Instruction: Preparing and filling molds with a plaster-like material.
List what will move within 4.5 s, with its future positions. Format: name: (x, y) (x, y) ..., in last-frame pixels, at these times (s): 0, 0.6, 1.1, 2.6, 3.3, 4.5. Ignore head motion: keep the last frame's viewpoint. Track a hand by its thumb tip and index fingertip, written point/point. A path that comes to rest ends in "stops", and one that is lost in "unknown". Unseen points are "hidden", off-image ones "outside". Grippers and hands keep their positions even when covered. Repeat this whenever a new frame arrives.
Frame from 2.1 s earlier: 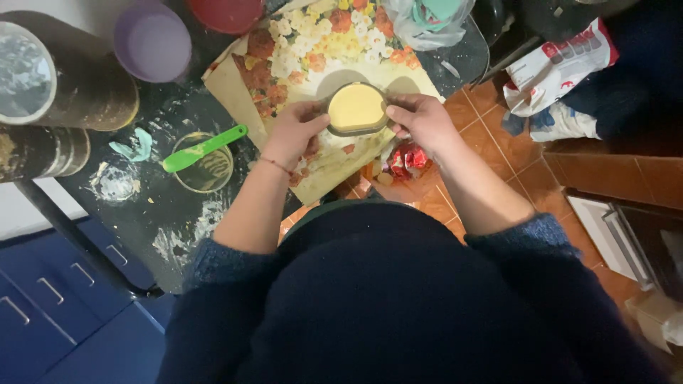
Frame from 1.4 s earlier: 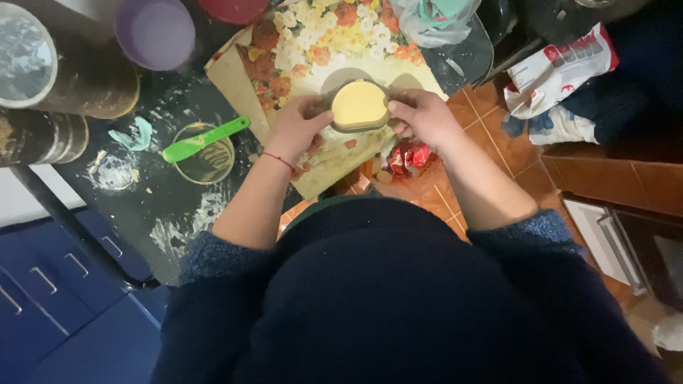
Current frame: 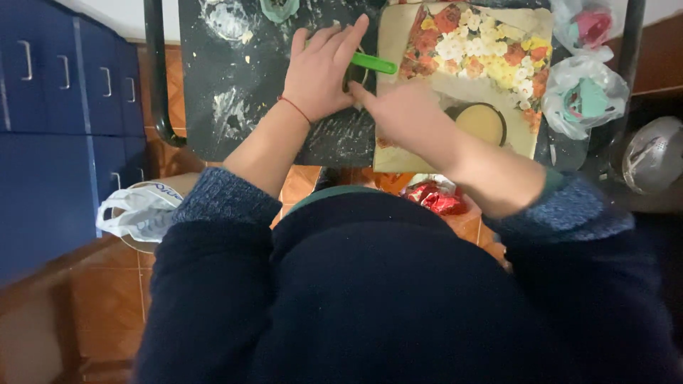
metal mold filled with yellow plaster: (478, 126) (478, 126) (478, 126) (478, 126) (480, 138) (492, 132)
left hand: (351, 91)/(362, 16) (356, 89)/(364, 17) (357, 85)/(365, 26) (363, 96)/(372, 16) (456, 127)/(450, 118) (466, 118)/(461, 115)
right hand: (384, 110)/(353, 84) (421, 104)/(394, 94) (489, 159)/(466, 154) (396, 137)/(384, 91) (506, 157)/(497, 152) (509, 153)/(500, 148)

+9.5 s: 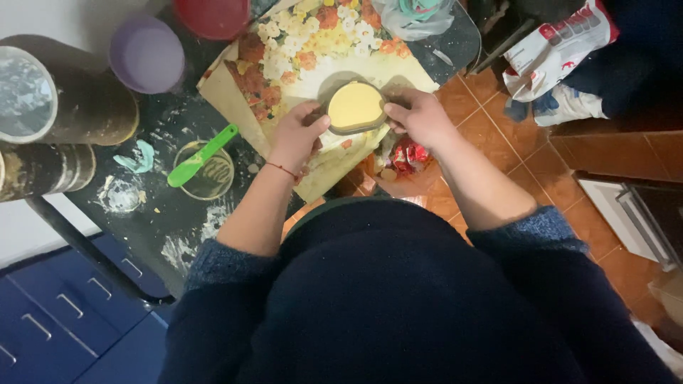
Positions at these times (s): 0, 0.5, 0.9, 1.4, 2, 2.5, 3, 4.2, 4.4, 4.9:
metal mold filled with yellow plaster: (355, 108) (360, 88) stops
thin metal knife with dark handle: (440, 54) (440, 54) (440, 54) (440, 54) (440, 54) hidden hidden (397, 74) (406, 71) (443, 36)
left hand: (328, 119)/(323, 107) (275, 132)/(257, 106) (189, 167)/(149, 150) (228, 168)/(156, 135) (226, 161)/(157, 128) (254, 168)/(172, 134) (345, 178)/(320, 137) (348, 176)/(332, 143) stops
right hand: (386, 103)/(381, 99) (358, 57)/(383, 65) (279, 73)/(300, 94) (257, 167)/(211, 166) (264, 164)/(222, 155) (410, 7)/outside (445, 17)/(443, 17) (374, 93)/(377, 87) (377, 92)/(380, 85) (405, 62)/(408, 53)

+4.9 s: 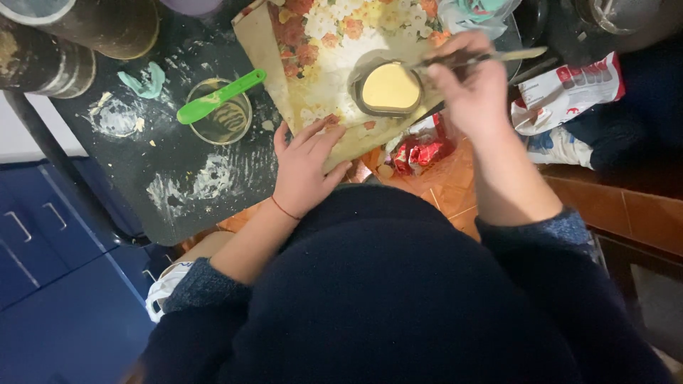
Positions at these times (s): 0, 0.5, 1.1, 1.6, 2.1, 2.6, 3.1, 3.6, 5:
metal mold filled with yellow plaster: (390, 89) (390, 89) (390, 89) (390, 89) (390, 89) (390, 89) (390, 89) (381, 102) (384, 107)
thin metal knife with dark handle: (472, 59) (468, 43) (411, 75) (413, 76) (417, 74) (464, 29) (428, 46) (422, 42) (422, 42)
left hand: (347, 166)/(343, 129) (346, 159)/(343, 127) (348, 161)/(345, 132) (347, 160)/(344, 133) (346, 159)/(343, 132) (342, 155)/(339, 128) (344, 110)/(338, 98) (355, 104)/(353, 97) (355, 108)/(353, 105)
right hand: (431, 72)/(437, 64) (445, 69)/(459, 54) (382, 91)/(394, 85) (385, 90)/(397, 84) (387, 87)/(399, 81) (453, 47)/(473, 14) (429, 84)/(437, 73) (414, 107)/(409, 104) (415, 107)/(410, 105)

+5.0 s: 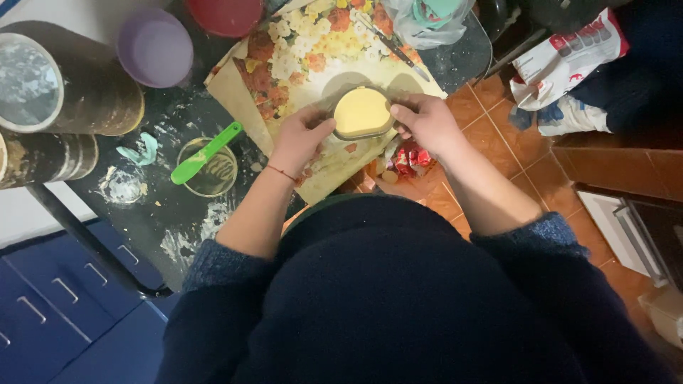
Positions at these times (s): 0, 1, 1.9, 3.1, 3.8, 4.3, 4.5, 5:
metal mold filled with yellow plaster: (362, 113) (360, 116) (359, 114) (338, 107) stops
left hand: (334, 122)/(333, 118) (332, 125)/(329, 120) (330, 126)/(323, 117) (211, 176)/(141, 145) (216, 172)/(149, 140) (223, 168)/(155, 134) stops
right hand: (393, 107)/(388, 105) (392, 109)/(387, 107) (392, 103)/(388, 104) (243, 176)/(195, 172) (285, 141)/(263, 144) (374, 121)/(360, 138) (395, 117)/(365, 125) (256, 168)/(203, 158)

